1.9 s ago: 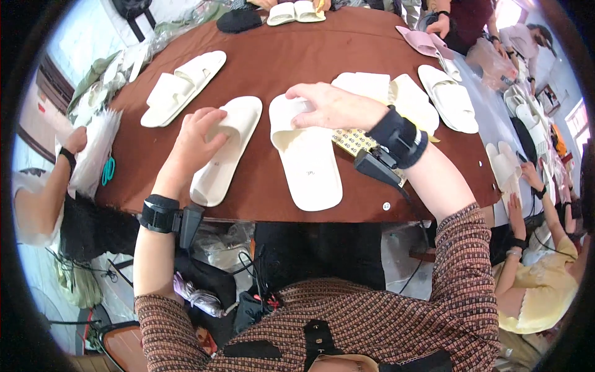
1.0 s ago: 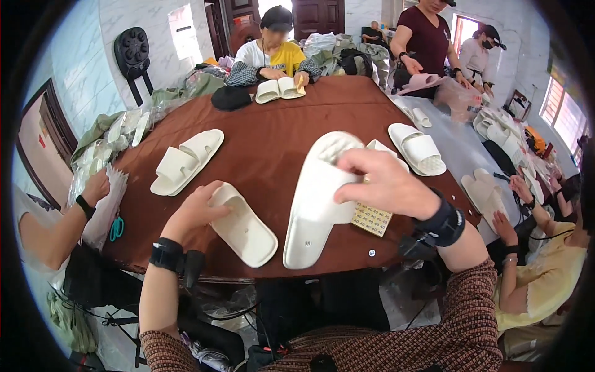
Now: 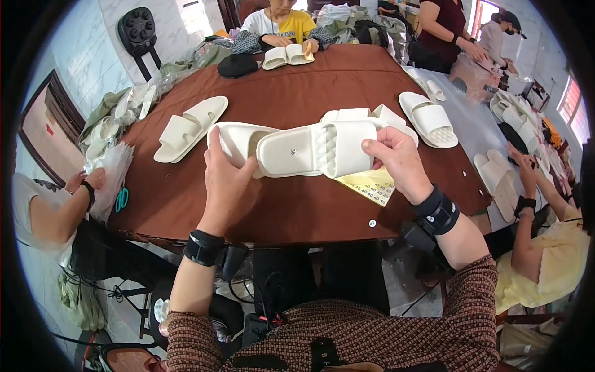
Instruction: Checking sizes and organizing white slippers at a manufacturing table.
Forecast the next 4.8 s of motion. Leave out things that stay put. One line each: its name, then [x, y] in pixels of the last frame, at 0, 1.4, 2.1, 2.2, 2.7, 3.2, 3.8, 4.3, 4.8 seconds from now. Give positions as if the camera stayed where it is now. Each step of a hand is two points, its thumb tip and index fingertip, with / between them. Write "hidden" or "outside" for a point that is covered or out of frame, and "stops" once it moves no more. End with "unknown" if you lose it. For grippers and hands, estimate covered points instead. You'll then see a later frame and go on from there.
white slipper with massage insole: [244, 144] [241, 165] [246, 166] [246, 166] [289, 85] [405, 46] [398, 94] stops
white slipper with massage insole and size label: [321, 151] [315, 154] [290, 164] [290, 163] [357, 96] [434, 76] [415, 105] stops
left hand: [252, 158]/[214, 127] [253, 183]/[220, 143] [262, 182]/[228, 148] [260, 181]/[229, 149] [212, 183]/[209, 165] [211, 203]/[211, 199] [211, 200]/[212, 197] [220, 198]/[217, 196] [221, 201]/[217, 200]
right hand: [364, 141]/[368, 145] [353, 143]/[358, 147] [303, 167]/[312, 171] [300, 166]/[309, 169] [380, 97]/[378, 99] [455, 84]/[451, 84] [420, 106]/[418, 96] [371, 104]/[362, 99] [357, 122]/[350, 120]

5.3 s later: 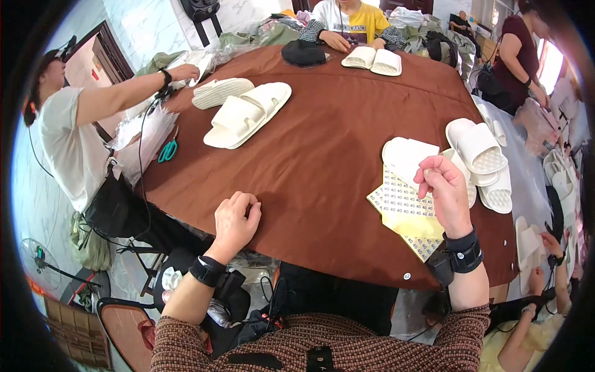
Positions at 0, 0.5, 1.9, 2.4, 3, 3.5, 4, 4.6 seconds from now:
white slipper with ribbed insole: [236, 121] [236, 121] [236, 121] [236, 121] [236, 125] [311, 173] [298, 177] [266, 191]
white slipper with ribbed insole: [264, 103] [264, 103] [264, 103] [264, 103] [268, 109] [382, 157] [398, 172] [396, 180]
left hand: [256, 205]/[252, 204] [255, 206]/[252, 206] [207, 138]/[200, 131] [212, 137]/[215, 138] [206, 145]/[211, 137] [246, 181]/[255, 163] [222, 163]/[232, 155] [210, 127]/[217, 121]
right hand: [426, 171]/[420, 167] [426, 175]/[420, 171] [422, 178]/[416, 174] [420, 181]/[413, 176] [420, 179]/[414, 174] [438, 162]/[417, 152] [457, 151]/[437, 145] [452, 132]/[437, 125]

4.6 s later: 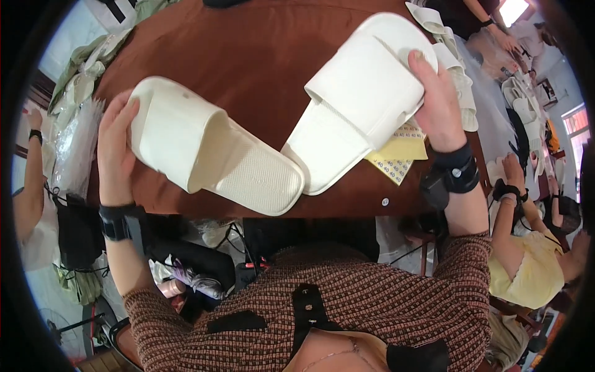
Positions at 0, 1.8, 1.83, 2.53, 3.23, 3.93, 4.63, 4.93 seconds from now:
white slipper with ribbed insole: [212, 147] [228, 133] stops
white slipper with ribbed insole: [353, 104] [299, 134] stops
left hand: [134, 100]/[141, 91] [293, 196]/[293, 181] stops
right hand: [416, 50]/[396, 43] [374, 91]/[369, 83] [365, 98]/[361, 91] [349, 139]/[341, 128] stops

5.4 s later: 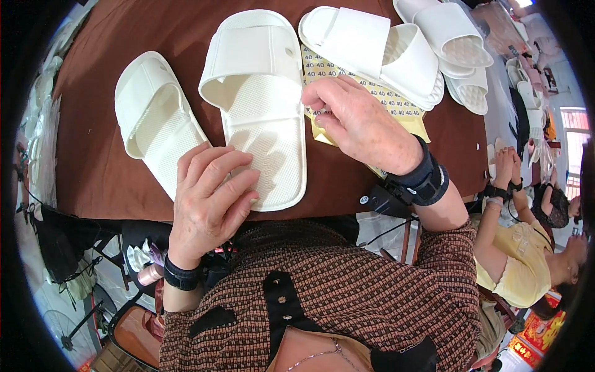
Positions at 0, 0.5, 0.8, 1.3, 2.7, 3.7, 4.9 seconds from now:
round size 40 sticker: hidden hidden hidden hidden hidden [338, 101] [283, 142]
right hand: [321, 113]/[312, 102] [319, 113]/[313, 102] [323, 112]/[316, 100] [325, 112]/[318, 100] [327, 104]/[317, 93] [343, 96]/[335, 86] [290, 138]/[285, 130]

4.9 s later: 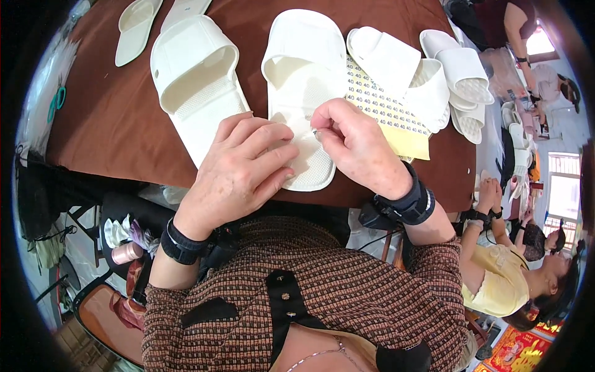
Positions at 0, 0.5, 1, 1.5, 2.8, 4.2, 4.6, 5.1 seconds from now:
white slipper with ribbed insole: [201, 91] [201, 91] [201, 91] [201, 91] [201, 91] [201, 91] [209, 102] [213, 103]
left hand: [284, 172]/[291, 152] [282, 171]/[294, 148] [281, 169]/[301, 142] [282, 166]/[303, 139] [293, 158]/[311, 131] [157, 114]/[155, 86] [175, 115]/[160, 82] unknown
right hand: [323, 130]/[321, 122] [322, 124]/[318, 114] [319, 118]/[317, 109] [317, 112]/[314, 103] [321, 112]/[313, 106] [332, 96]/[332, 88] [346, 103]/[344, 88] [322, 46]/[322, 33]

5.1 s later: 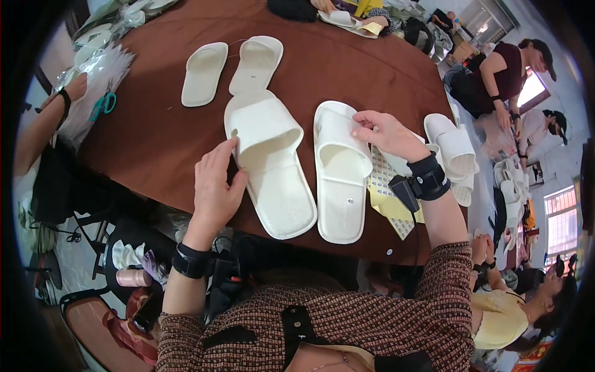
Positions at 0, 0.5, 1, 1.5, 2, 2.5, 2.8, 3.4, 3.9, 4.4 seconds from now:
white slipper with ribbed insole: [275, 165] [275, 168] [310, 173] [290, 188] [280, 190] [275, 189] [335, 165] [422, 88] [420, 101] [420, 101]
white slipper with ribbed insole: [342, 171] [359, 176] [395, 172] [346, 182] [342, 196] [336, 193] [394, 183] [449, 123] stops
round size 40 sticker: [350, 201] [346, 218] [371, 193] [320, 192] hidden hidden hidden hidden hidden hidden
small metal blade tool: hidden hidden hidden hidden hidden hidden [418, 230] [427, 191] [431, 158] hidden
right hand: [355, 133]/[353, 121] [390, 147]/[395, 143] [440, 159]/[440, 166] [398, 172]/[397, 180] [368, 206]/[364, 210] [354, 202]/[353, 206] [411, 197]/[407, 201] [464, 135]/[457, 133] [446, 144]/[441, 124] [408, 179]/[401, 162]

